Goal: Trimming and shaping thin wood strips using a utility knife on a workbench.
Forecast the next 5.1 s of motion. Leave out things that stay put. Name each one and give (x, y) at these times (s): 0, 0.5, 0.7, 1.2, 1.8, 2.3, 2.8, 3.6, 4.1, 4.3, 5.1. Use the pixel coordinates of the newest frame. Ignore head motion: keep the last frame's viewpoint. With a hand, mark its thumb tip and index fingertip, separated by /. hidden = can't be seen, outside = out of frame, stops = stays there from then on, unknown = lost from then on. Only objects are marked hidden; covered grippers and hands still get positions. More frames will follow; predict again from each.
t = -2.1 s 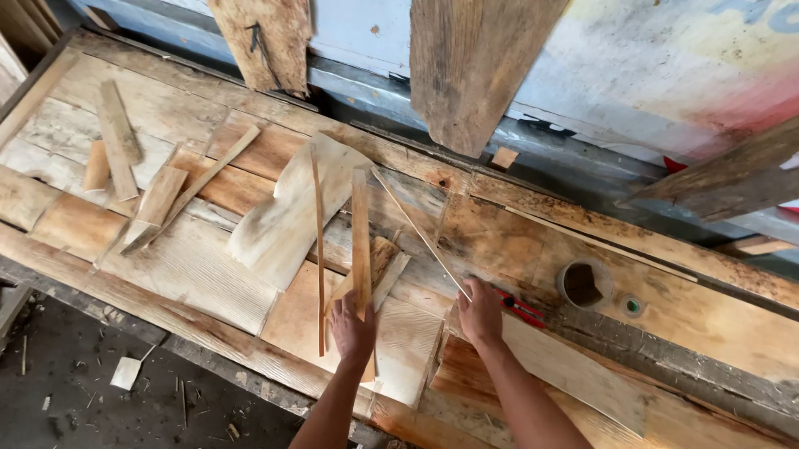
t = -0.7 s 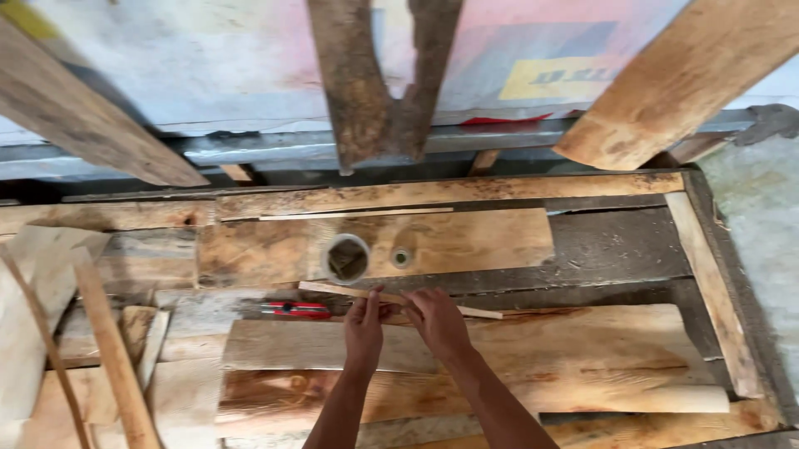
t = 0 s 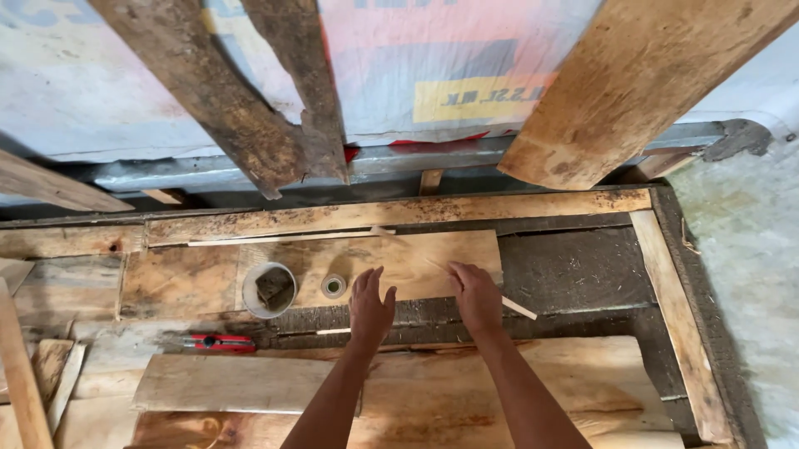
long thin wood strip: (454, 273) (464, 226) (463, 222) (462, 218) (452, 218) (453, 219) (452, 218) (451, 218) (451, 218) (454, 219) (470, 219)
left hand: (394, 290)/(379, 269) (387, 241)/(382, 216) (387, 238)/(382, 216) (388, 236)/(380, 215) (386, 239)/(371, 214) stops
right hand: (449, 277)/(451, 263) (464, 230)/(465, 222) (462, 224)/(462, 215) (451, 224)/(458, 206) (390, 234)/(390, 219) (391, 237)/(391, 219) (386, 231)/(389, 219) (383, 230)/(388, 222) (385, 228)/(389, 222) (392, 227)/(396, 221) (427, 223)/(426, 219)

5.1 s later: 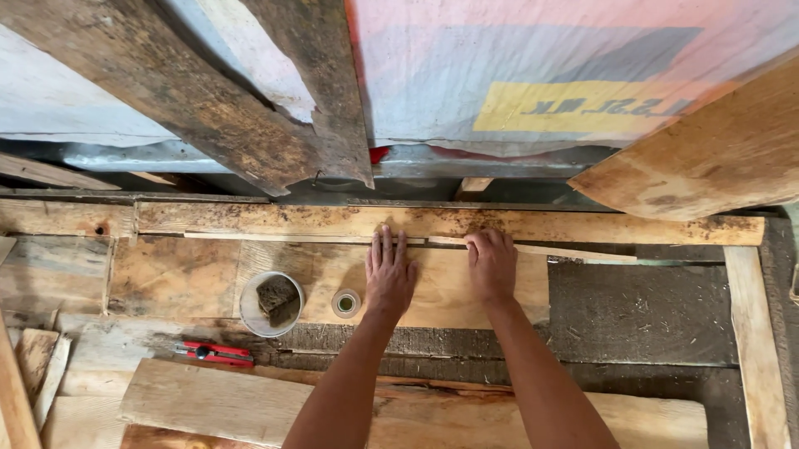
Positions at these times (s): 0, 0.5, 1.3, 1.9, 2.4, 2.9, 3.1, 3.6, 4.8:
left hand: (414, 261)/(400, 231) (416, 260)/(401, 231) (425, 264)/(422, 234) (427, 267)/(425, 237) (427, 269)/(424, 237) (426, 266)/(428, 234) (426, 265)/(427, 235) (427, 266)/(427, 235) (426, 266)/(410, 237)
right hand: (469, 246)/(469, 242) (469, 248)/(466, 241) (469, 247)/(467, 241) (459, 270)/(477, 241) stops

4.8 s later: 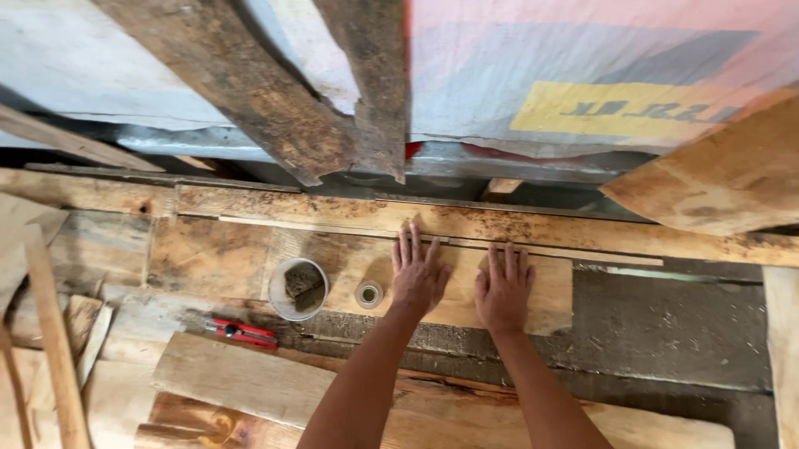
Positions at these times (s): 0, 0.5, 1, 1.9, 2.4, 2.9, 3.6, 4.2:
red utility knife: (242, 332) (242, 332) (242, 332) (242, 332) (242, 332) (242, 333) (259, 327) (253, 325)
clear plastic cup with brown contents: (297, 288) (297, 288) (297, 288) (297, 288) (297, 288) (335, 299) (455, 313) (454, 307)
left hand: (449, 264)/(435, 234) (447, 269)/(432, 237) (450, 279)/(435, 244) (335, 398)/(337, 383) (246, 374)/(248, 360) (238, 354)/(239, 340) (226, 356)/(229, 330) (238, 347)/(245, 325)
right hand: (480, 272)/(492, 244) (478, 274)/(493, 246) (476, 274)/(490, 246) (398, 370)/(405, 369) (305, 316)/(318, 300) (343, 318)/(338, 313) (452, 340)/(474, 340) (348, 306)/(354, 283)

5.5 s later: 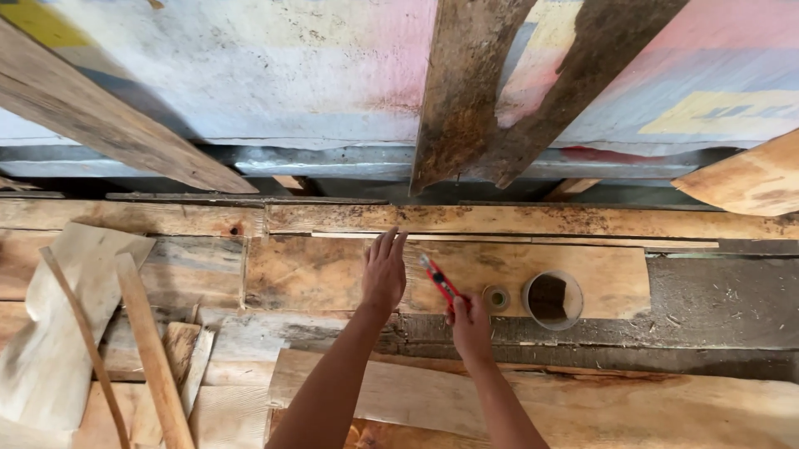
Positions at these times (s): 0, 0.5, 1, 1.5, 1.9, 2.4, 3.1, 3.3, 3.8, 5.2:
red utility knife: (443, 286) (469, 273) (453, 262) (445, 255) (444, 253) (433, 255) (427, 252) stops
left hand: (397, 258)/(401, 233) (417, 254)/(416, 223) (417, 253)/(419, 225) (418, 250)/(415, 228) stops
right hand: (453, 299)/(448, 304) (459, 293)/(461, 283) (449, 272)/(455, 261) (444, 268)/(454, 246) (443, 269)/(457, 239) (431, 278)/(443, 242) (421, 277)/(439, 241) stops

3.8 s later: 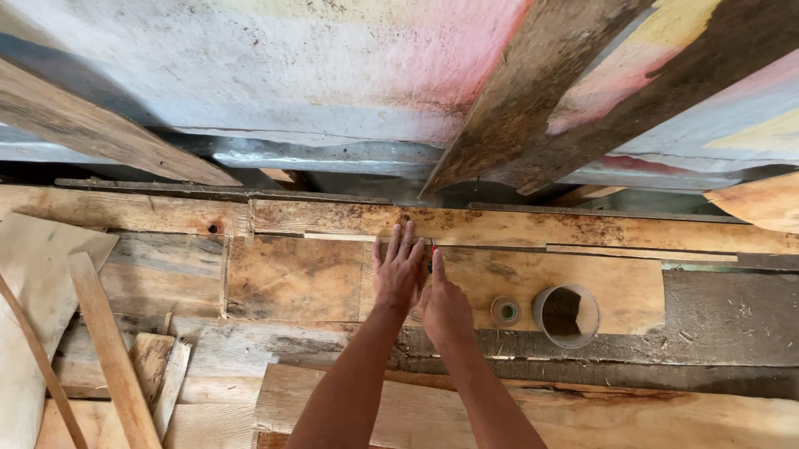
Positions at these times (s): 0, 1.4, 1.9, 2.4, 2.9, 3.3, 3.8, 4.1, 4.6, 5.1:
short thin wood strip: (488, 246) (488, 246) (488, 246) (488, 246) (488, 246) (488, 246) (488, 246) (487, 247) (488, 237) (467, 327)
red utility knife: (432, 263) (436, 263) (433, 259) (432, 260) (433, 267) (441, 294) (442, 304) stops
right hand: (427, 289)/(446, 249) (434, 287)/(448, 252) (433, 283)/(445, 244) (429, 292)/(442, 251) (431, 298)/(445, 255) (449, 310)/(456, 303) (518, 253)/(543, 235) (525, 246)/(556, 231) (529, 227)/(541, 218) (536, 291)/(536, 281)

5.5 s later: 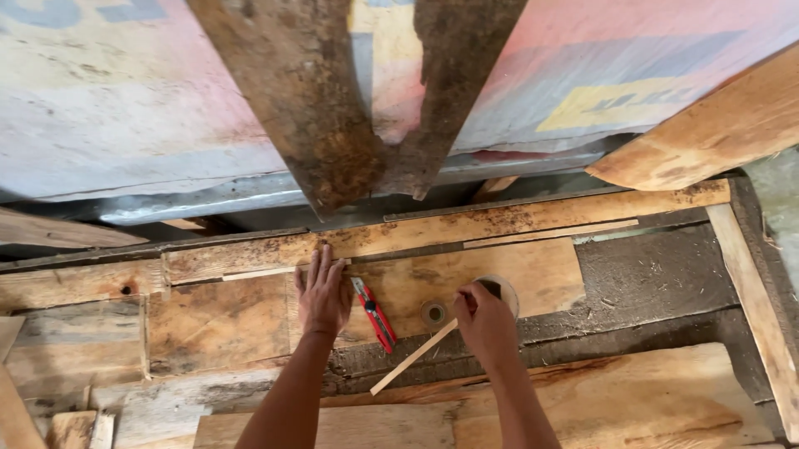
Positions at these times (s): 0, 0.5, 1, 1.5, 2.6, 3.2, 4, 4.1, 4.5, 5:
long thin wood strip: (552, 233) (558, 231) (554, 230) (557, 232) (419, 380) (369, 424) outside outside outside outside
short thin wood strip: (416, 355) (406, 347) (406, 347) (406, 347) (406, 347) (422, 326) (375, 379) (358, 383) (323, 432) (253, 423)
left hand: (347, 278)/(342, 259) (346, 274)/(343, 255) (342, 274)/(339, 257) (347, 277)/(343, 257) (346, 303)/(339, 287) (372, 392)/(381, 406) outside/(326, 446) outside outside outside/(148, 442)
right hand: (458, 294)/(461, 289) (514, 244)/(512, 233) (498, 249)/(497, 233) (502, 248)/(504, 237) (400, 327)/(408, 313) (392, 367)/(399, 354) (368, 423)/(368, 407) (356, 444)/(353, 420) outside outside

